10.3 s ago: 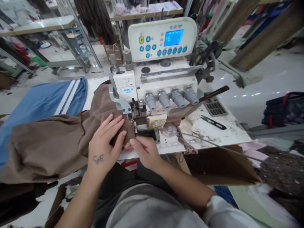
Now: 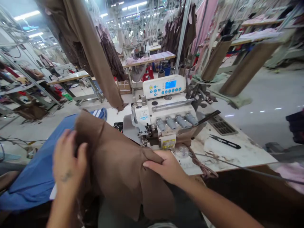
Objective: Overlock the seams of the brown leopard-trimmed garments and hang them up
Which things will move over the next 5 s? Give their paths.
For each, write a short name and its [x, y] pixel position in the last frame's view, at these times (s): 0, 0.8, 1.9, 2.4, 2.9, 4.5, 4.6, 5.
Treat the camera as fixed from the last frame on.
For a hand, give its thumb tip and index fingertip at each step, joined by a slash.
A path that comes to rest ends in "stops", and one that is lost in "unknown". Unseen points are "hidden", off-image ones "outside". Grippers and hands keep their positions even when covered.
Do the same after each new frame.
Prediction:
brown leopard-trimmed garment: [121, 168] [108, 167] [103, 181] [106, 182] [128, 172] [111, 181] [111, 181] [128, 175]
left hand: [92, 149]/[80, 136] [129, 160]/[134, 148] [124, 171]/[125, 164] [130, 178]/[135, 176] [132, 142]/[128, 145] unknown
right hand: [145, 163]/[149, 166] [141, 182]/[140, 188] [142, 187]/[139, 189] [138, 187]/[137, 174] [148, 176]/[149, 169] [124, 204]/[124, 201] [123, 203]/[122, 199] [146, 209]/[140, 206]

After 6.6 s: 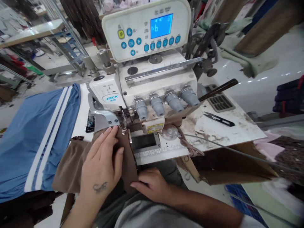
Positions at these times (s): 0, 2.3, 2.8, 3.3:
brown leopard-trimmed garment: [100, 161] [83, 151] [79, 158] [83, 149]
left hand: [120, 148]/[120, 136] [73, 176]/[69, 162] unknown
right hand: [132, 185]/[143, 190] [124, 187]/[139, 190] [123, 175]/[139, 182] [128, 191]/[138, 194]

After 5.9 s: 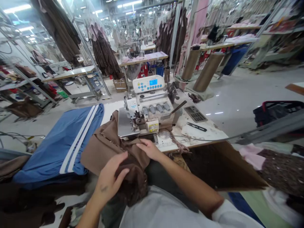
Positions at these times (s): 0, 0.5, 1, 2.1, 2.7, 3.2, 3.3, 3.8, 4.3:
brown leopard-trimmed garment: [116, 155] [136, 173] [120, 168] [112, 154] [128, 145] [128, 143] [129, 146] [130, 148] [129, 143]
left hand: [127, 173]/[129, 161] [110, 166]/[115, 162] [114, 146]/[116, 151] [103, 133]/[103, 130] [127, 136]/[129, 125] [127, 133]/[128, 132] [129, 131]/[129, 130] [130, 131]/[130, 131] [130, 124]/[129, 125]

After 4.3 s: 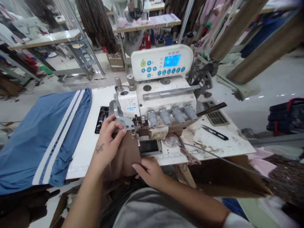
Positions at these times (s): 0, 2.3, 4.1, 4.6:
brown leopard-trimmed garment: [123, 157] [109, 170] [97, 170] [109, 142]
left hand: [124, 128]/[122, 129] [86, 219]/[87, 201] unknown
right hand: [133, 164]/[141, 173] [128, 179]/[146, 184] [133, 176]/[142, 184] [135, 142]/[140, 156]

